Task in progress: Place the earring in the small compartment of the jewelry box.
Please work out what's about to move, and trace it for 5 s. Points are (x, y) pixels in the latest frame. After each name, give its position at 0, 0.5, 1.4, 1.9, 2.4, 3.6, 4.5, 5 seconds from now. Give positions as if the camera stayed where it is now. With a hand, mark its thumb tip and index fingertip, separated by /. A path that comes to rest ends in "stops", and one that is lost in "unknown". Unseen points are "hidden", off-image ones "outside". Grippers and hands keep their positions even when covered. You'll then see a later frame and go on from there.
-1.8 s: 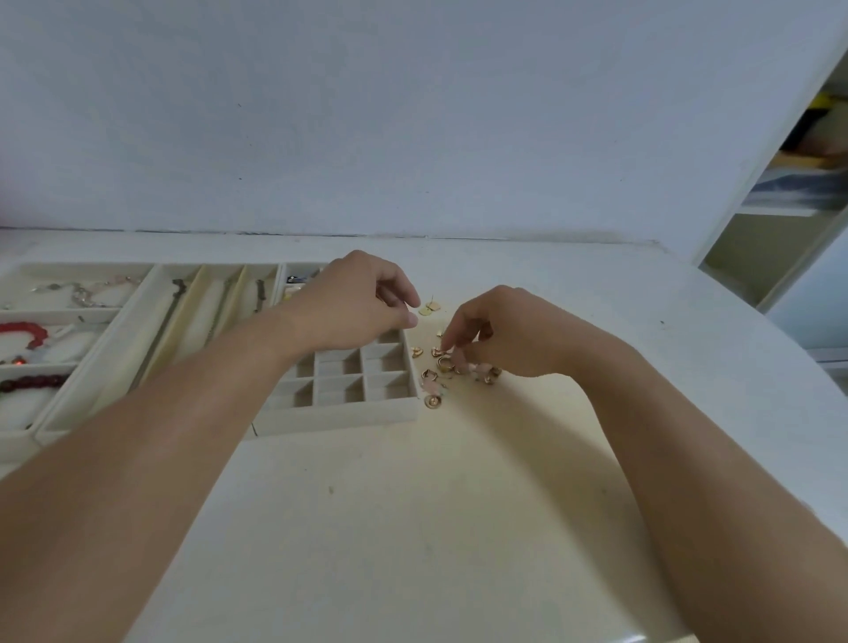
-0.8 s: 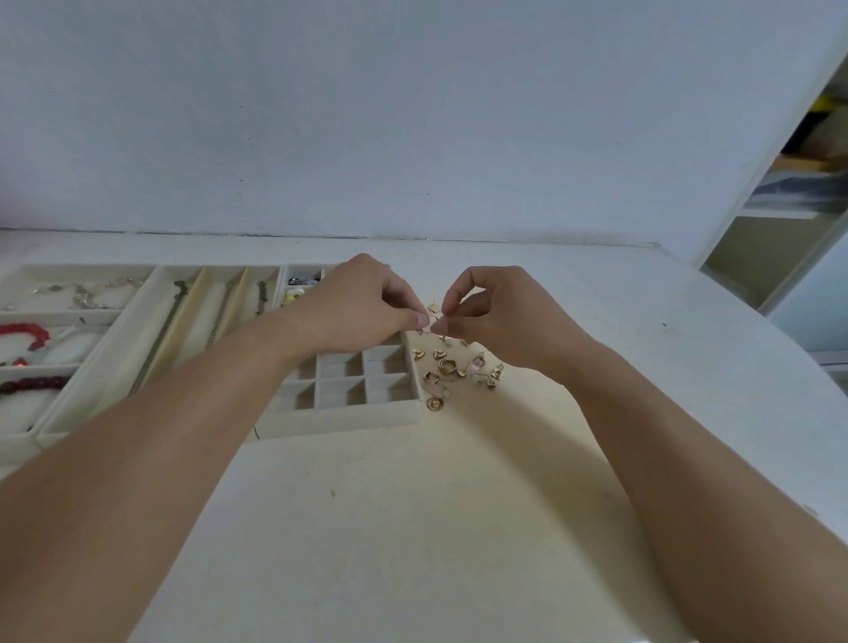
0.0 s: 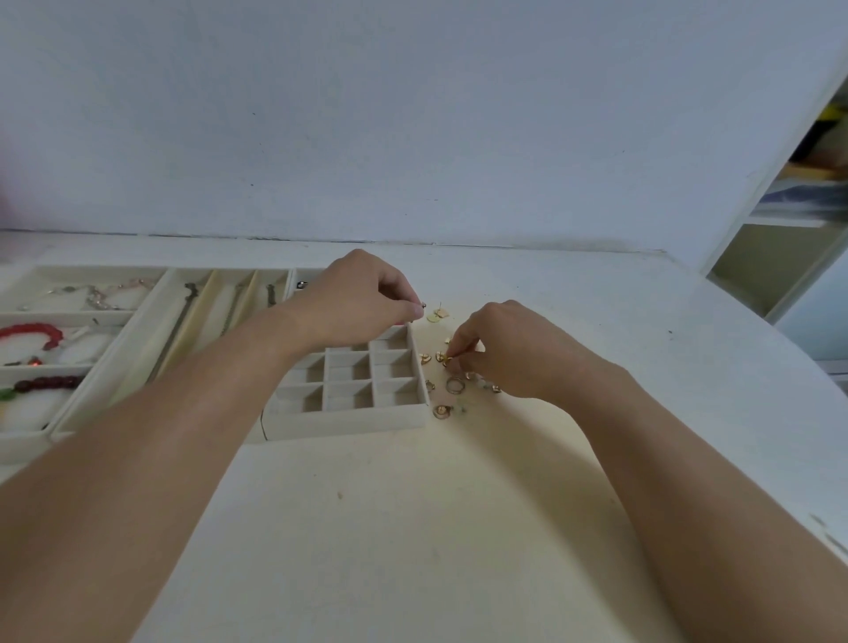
silver hoop earring: (423, 306) (423, 307) (354, 336) (320, 348) (308, 344) (298, 348) stops
silver hoop earring: (454, 384) (454, 384) (453, 378) (452, 377) (429, 326) (319, 313) (299, 343) (304, 343)
left hand: (421, 309)/(420, 313) (419, 309)/(419, 316) (357, 334)/(348, 335) (324, 339)/(319, 344) (309, 337)/(305, 343) (295, 326)/(301, 333) (277, 286)/(283, 298) (280, 291)/(284, 303)
right hand: (454, 358)/(446, 362) (455, 373)/(450, 374) (464, 372)/(454, 372) (463, 374)/(456, 375) (444, 316)/(442, 328) (329, 315)/(326, 318) (304, 338)/(299, 338) (322, 329)/(306, 343)

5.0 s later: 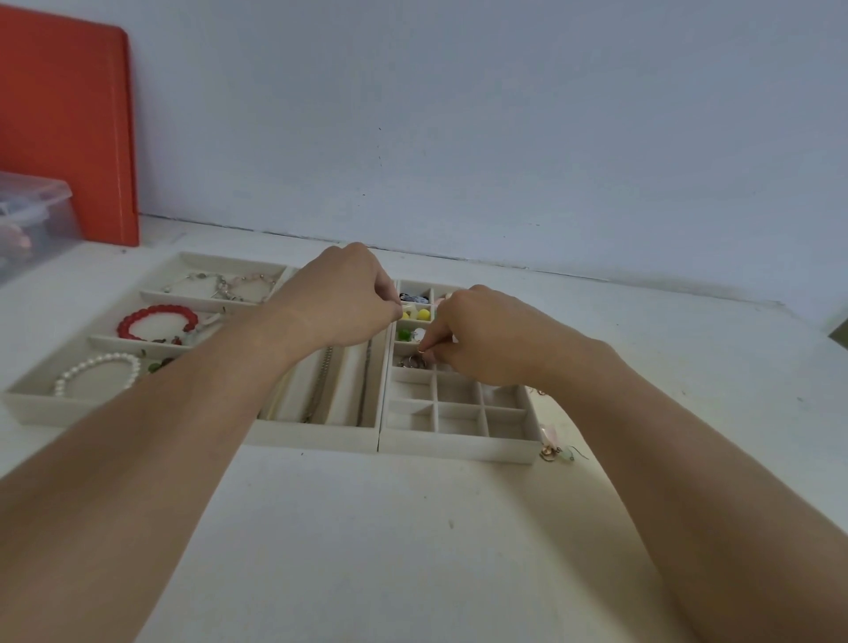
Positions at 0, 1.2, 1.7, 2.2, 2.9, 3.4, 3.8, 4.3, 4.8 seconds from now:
black and gold stud earring: hidden hidden hidden hidden (538, 344) (565, 310) (568, 318) (537, 308) (459, 324)
black and gold stud earring: (611, 359) (611, 359) (611, 359) (611, 359) (611, 359) (611, 359) (611, 359) (601, 349) (515, 297)
left hand: (393, 302)/(396, 314) (400, 310)/(400, 316) (423, 308)/(427, 312) (532, 328)/(539, 334) (508, 307)/(513, 303) (565, 318)/(576, 303) (577, 312)/(576, 310) (531, 302)/(535, 304) (464, 323)/(468, 321)
right hand: (431, 345)/(412, 357) (428, 336)/(428, 338) (473, 285)/(471, 292) (583, 349)/(573, 344) (537, 347)/(539, 342) (575, 311)/(573, 297) (604, 321)/(603, 299) (598, 347)/(597, 354) (516, 300)/(511, 306)

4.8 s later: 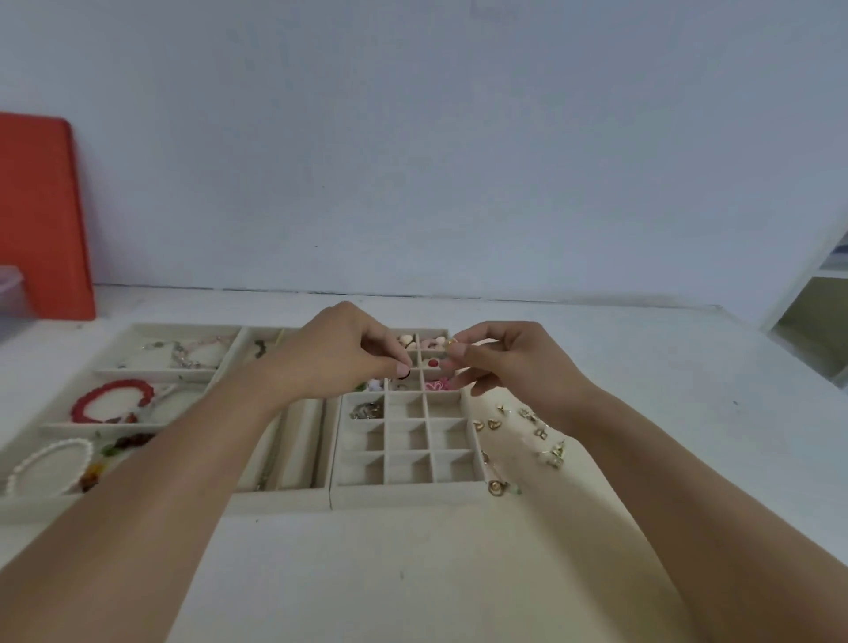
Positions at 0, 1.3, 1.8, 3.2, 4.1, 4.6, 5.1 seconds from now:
black and gold stud earring: (403, 373) (395, 412) stops
black and gold stud earring: (450, 343) (417, 379) (412, 409) stops
left hand: (408, 371)/(411, 369) (399, 399)/(400, 395) (399, 401)/(398, 397) (395, 400)/(409, 402) (398, 401)/(404, 404) (399, 389)/(407, 385) (435, 394)/(431, 394)
right hand: (453, 345)/(451, 351) (418, 385)/(419, 374) (423, 398)/(416, 390) (412, 397)/(405, 401) (423, 387)/(415, 392) (485, 370)/(478, 359) (498, 433)/(490, 420)

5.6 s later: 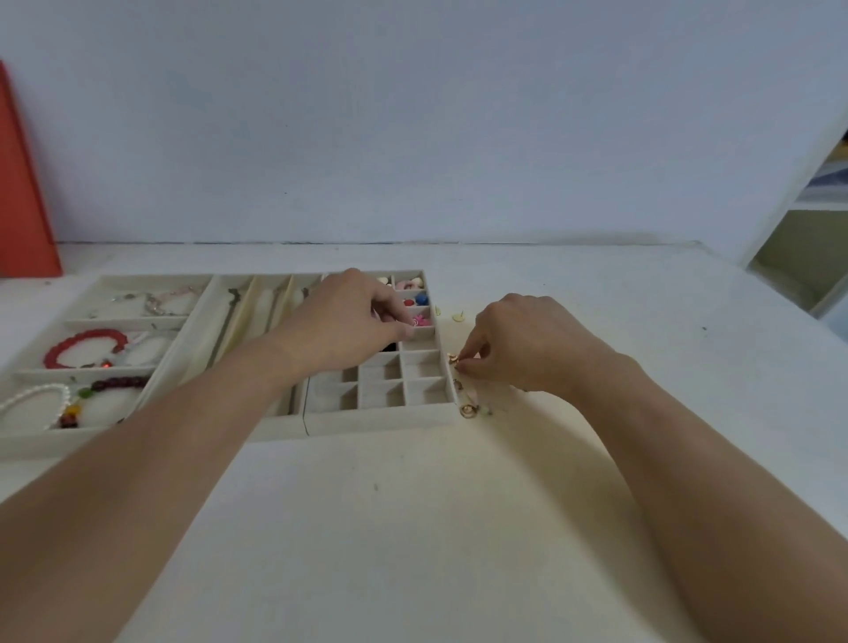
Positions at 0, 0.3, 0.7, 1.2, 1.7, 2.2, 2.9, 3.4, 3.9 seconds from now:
gold heart stud earring: (454, 359) (460, 358) (436, 313) (423, 312) (418, 310) (406, 307) (415, 340) (412, 343) (407, 346)
gold heart stud earring: (452, 356) (452, 356) (452, 356) (452, 356) (452, 357) (459, 350) (451, 323) (450, 324) (444, 327)
left hand: (415, 331)/(412, 332) (417, 332)/(414, 333) (434, 318)/(436, 317) (420, 314)/(417, 317) (417, 312)/(411, 308) (402, 309)/(411, 305) (415, 342)/(420, 332) (407, 335)/(415, 332) (395, 326)/(415, 326)
right hand: (457, 356)/(455, 354) (470, 355)/(465, 357) (441, 314)/(443, 324) (470, 332)/(463, 329) (456, 357)/(442, 356) (465, 340)/(459, 347) (456, 317)/(455, 323) (456, 320)/(456, 325) (450, 320)/(448, 326)

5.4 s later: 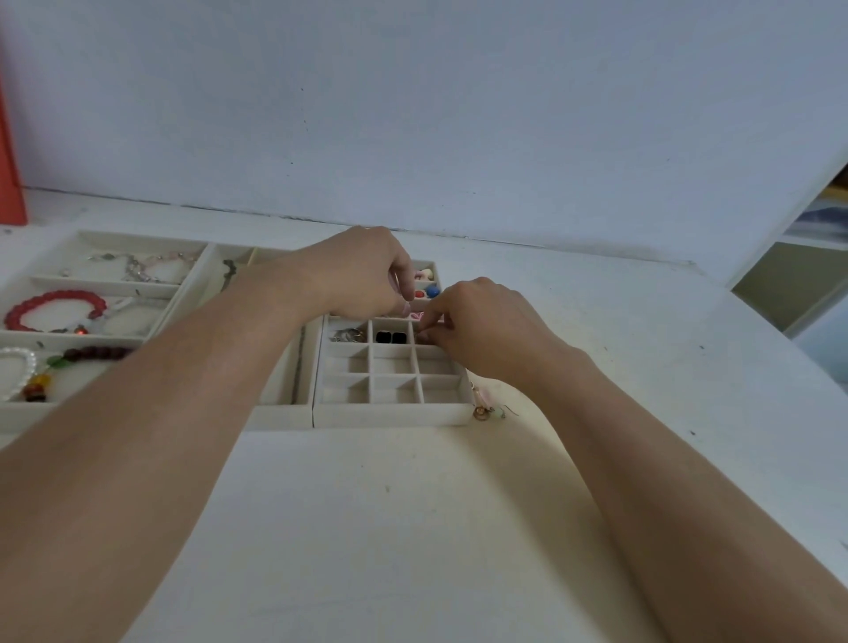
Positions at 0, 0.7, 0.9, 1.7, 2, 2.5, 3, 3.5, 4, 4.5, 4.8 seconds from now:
pearl and gold stud earring: hidden (525, 359) (525, 359) hidden hidden (495, 311) (484, 307) (464, 305) (458, 308) (461, 315) (463, 316)
pearl and gold stud earring: hidden (524, 369) (524, 369) (524, 369) (524, 369) (524, 369) (524, 369) (524, 369) (524, 369) (518, 370) (509, 350)
left hand: (407, 306)/(414, 302) (396, 293)/(414, 297) (411, 295)/(417, 291) (424, 316)/(427, 311) (427, 309)/(428, 308) (471, 320)/(469, 308) (482, 318)/(474, 306) (460, 313)/(469, 310) (463, 324)/(462, 315) (462, 326)/(466, 321) (467, 328)/(468, 322)
right hand: (423, 323)/(415, 327) (491, 294)/(487, 301) (530, 301)/(518, 303) (505, 347)/(506, 347) (503, 346)/(501, 331) (498, 297)/(495, 314) (486, 296)/(479, 323) (521, 308)/(521, 305) (529, 370)/(532, 361) (505, 371)/(519, 370) (504, 353)/(517, 359)

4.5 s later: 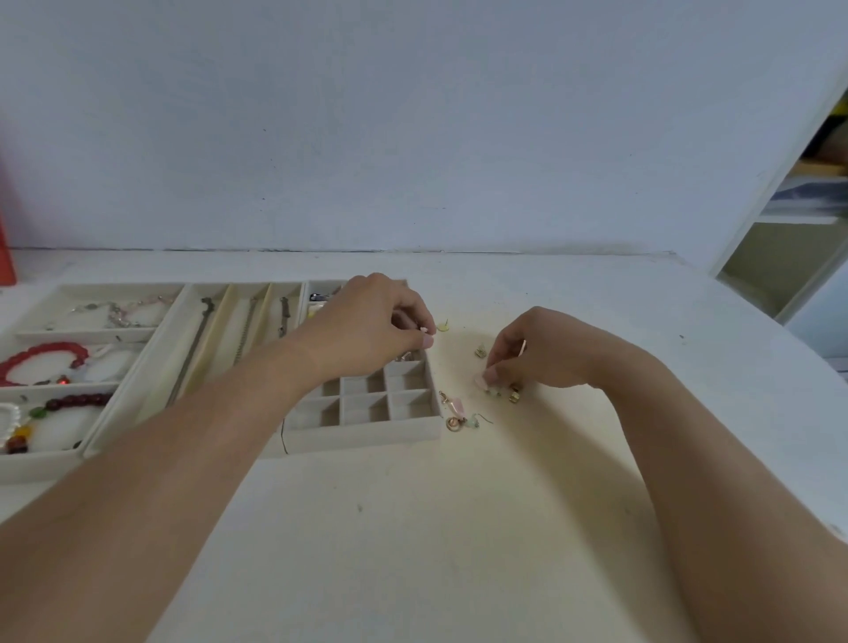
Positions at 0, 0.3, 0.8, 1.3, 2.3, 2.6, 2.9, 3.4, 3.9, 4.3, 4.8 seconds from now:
pearl and gold stud earring: (425, 330) (427, 331) (441, 329) (433, 320) (428, 314) (424, 312) (421, 309) (316, 297) (305, 290) (311, 292) (307, 308)
pearl and gold stud earring: (493, 378) (483, 358) (454, 332) (444, 323) (437, 322) (431, 319) (430, 319) (360, 346) (314, 391) (322, 388) (313, 385)
left hand: (429, 340)/(432, 335) (434, 342)/(435, 336) (453, 342)/(450, 335) (445, 325)/(434, 330) (432, 312)/(438, 316) (436, 310)/(441, 316) (426, 310)/(432, 314) (322, 302)/(308, 299) (317, 291)/(304, 289) (322, 290)/(308, 287) (314, 305)/(316, 303)
right hand: (478, 380)/(492, 377) (476, 362)/(489, 367) (457, 331)/(457, 342) (450, 323)/(437, 325) (440, 315)/(439, 315) (437, 316)/(439, 315) (436, 309)/(435, 309) (363, 345)/(367, 337) (317, 386)/(306, 392) (315, 381)/(320, 386) (305, 375)/(312, 375)

